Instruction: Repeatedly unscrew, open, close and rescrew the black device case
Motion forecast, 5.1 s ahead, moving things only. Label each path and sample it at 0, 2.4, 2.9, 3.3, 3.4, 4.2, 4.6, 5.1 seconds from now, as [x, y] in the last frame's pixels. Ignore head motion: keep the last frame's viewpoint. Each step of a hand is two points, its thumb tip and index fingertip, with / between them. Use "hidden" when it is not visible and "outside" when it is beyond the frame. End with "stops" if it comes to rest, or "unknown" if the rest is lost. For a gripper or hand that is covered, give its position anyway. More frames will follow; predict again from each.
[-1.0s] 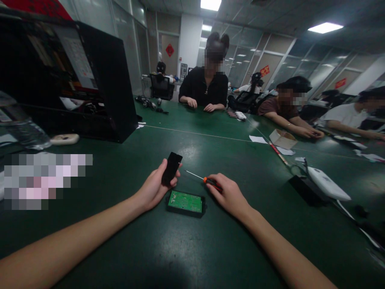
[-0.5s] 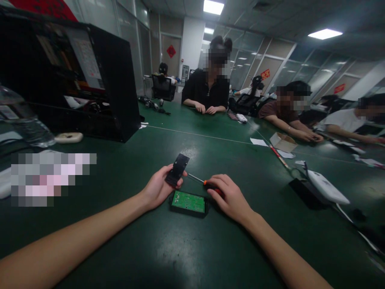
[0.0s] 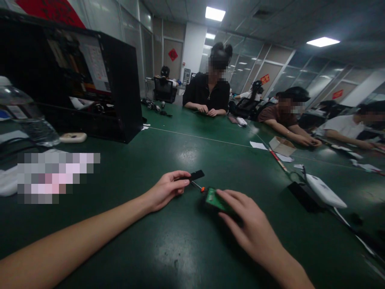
orange and black screwdriver: [205, 190] [205, 190] [199, 219] [203, 209] [202, 202] [204, 178] [241, 178] [231, 180]
black case base with circuit board: [218, 201] [355, 244] stops
black case lid: [192, 177] hidden hidden hidden hidden [356, 239] stops
black case base with circuit board: [304, 201] [304, 201] [299, 192] [296, 189] [272, 184] [197, 212] [200, 215] [201, 216]
black case lid: [307, 194] [307, 194] [300, 187] [298, 183] [274, 177] [197, 204] stops
left hand: [190, 182]/[191, 176] [199, 195]/[204, 198] [194, 223]/[205, 217] [198, 212]/[204, 206] [198, 205]/[205, 200] [193, 196]/[201, 178] [201, 217]/[207, 200] [201, 216]/[208, 201]

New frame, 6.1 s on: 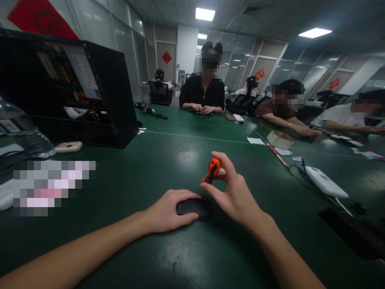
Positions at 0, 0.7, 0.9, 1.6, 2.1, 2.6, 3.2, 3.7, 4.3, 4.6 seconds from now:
orange and black screwdriver: [212, 173] [207, 175] [208, 174] [211, 173] [213, 171] [218, 169] [220, 168] [210, 179] [207, 181] [206, 181]
right hand: [204, 184]/[209, 152] [205, 187]/[207, 155] [201, 189]/[208, 155] [203, 186]/[210, 155] [207, 182]/[215, 147] [208, 178]/[219, 149] [209, 180]/[223, 148] [200, 194]/[216, 159] [197, 199]/[208, 159] [201, 196]/[207, 158]

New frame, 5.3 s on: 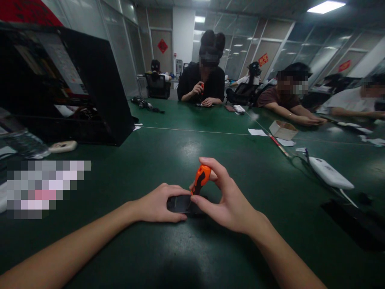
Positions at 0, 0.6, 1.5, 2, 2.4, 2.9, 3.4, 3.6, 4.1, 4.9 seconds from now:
orange and black screwdriver: [199, 181] [199, 180] [196, 181] [195, 186] [200, 180] [201, 182] [245, 177] [239, 180] [231, 175] [237, 181]
left hand: [185, 219]/[194, 200] [190, 217]/[199, 201] [190, 206]/[197, 210] [192, 210]/[199, 203] [194, 214]/[198, 199] [193, 213]/[196, 202] [190, 215]/[196, 196] [191, 213]/[196, 196] stops
right hand: [195, 198]/[197, 158] [196, 195]/[197, 156] [187, 195]/[190, 163] [192, 199]/[193, 165] [194, 196]/[202, 161] [193, 195]/[202, 160] [242, 171]/[259, 158] [234, 173]/[251, 159] [226, 169]/[238, 159] [232, 175]/[247, 165]

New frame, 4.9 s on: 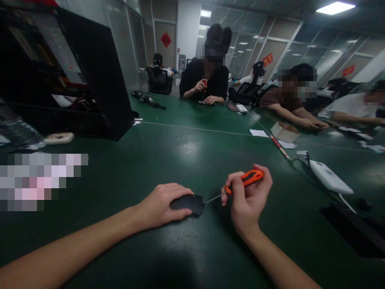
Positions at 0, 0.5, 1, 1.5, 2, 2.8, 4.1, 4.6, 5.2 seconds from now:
orange and black screwdriver: [239, 183] [241, 195] [246, 211] [243, 197] [232, 207] [208, 195] [203, 192] [204, 190] [200, 189]
left hand: [191, 212]/[195, 196] [191, 211]/[194, 197] [194, 212]/[193, 196] [194, 211]/[193, 197] [194, 210]/[192, 196] [193, 211]/[194, 195] [184, 212]/[189, 191] [185, 211]/[190, 190] [184, 211]/[191, 188]
right hand: [234, 176]/[250, 167] [232, 190]/[254, 179] [234, 212]/[247, 206] [235, 195]/[245, 205] [226, 212]/[237, 213] [204, 198]/[211, 193] [204, 192]/[204, 190] [209, 187]/[206, 186] [204, 191]/[199, 188]

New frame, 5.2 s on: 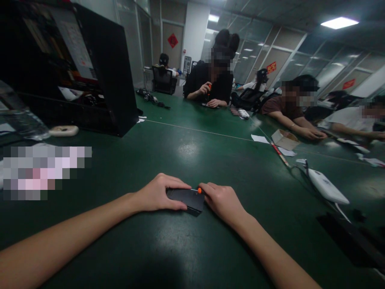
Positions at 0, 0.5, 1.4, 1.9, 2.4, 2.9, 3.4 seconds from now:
orange and black screwdriver: [200, 190] [206, 192] [215, 188] [213, 189] [211, 190] stops
black case base with circuit board: [188, 210] [190, 210] [189, 209] [189, 209] [185, 201] [183, 198] [191, 200]
black case lid: [186, 198] [187, 199] [185, 198] [184, 197] [188, 187] [186, 179] [183, 173]
left hand: [186, 210]/[193, 189] [186, 210]/[193, 190] [186, 210]/[195, 192] [186, 209]/[194, 191] [183, 188]/[189, 186] [181, 174]/[184, 175] [177, 167]/[179, 168]
right hand: [204, 192]/[199, 189] [203, 194]/[209, 195] [214, 189]/[212, 186] [202, 213]/[199, 192] [202, 196]/[196, 194] [187, 217]/[191, 192] [190, 210]/[187, 189]

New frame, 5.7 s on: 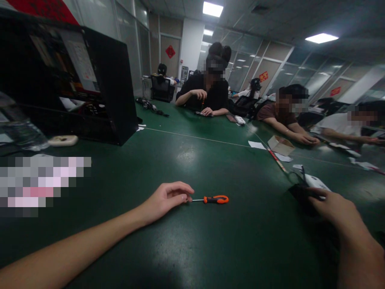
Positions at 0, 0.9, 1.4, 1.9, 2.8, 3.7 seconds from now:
orange and black screwdriver: [211, 200] [211, 200] [211, 200] [211, 200] [216, 192] [227, 192]
black case base with circuit board: [330, 237] hidden hidden [251, 225] [194, 226] [193, 226]
black case lid: [331, 230] hidden hidden [252, 215] [192, 216] [192, 215]
black case lid: hidden [301, 192] [309, 199] stops
left hand: [189, 197]/[194, 194] [189, 199]/[194, 196] [188, 194]/[192, 193] [189, 195]/[192, 193] [193, 232]/[206, 209] [194, 230]/[204, 207]

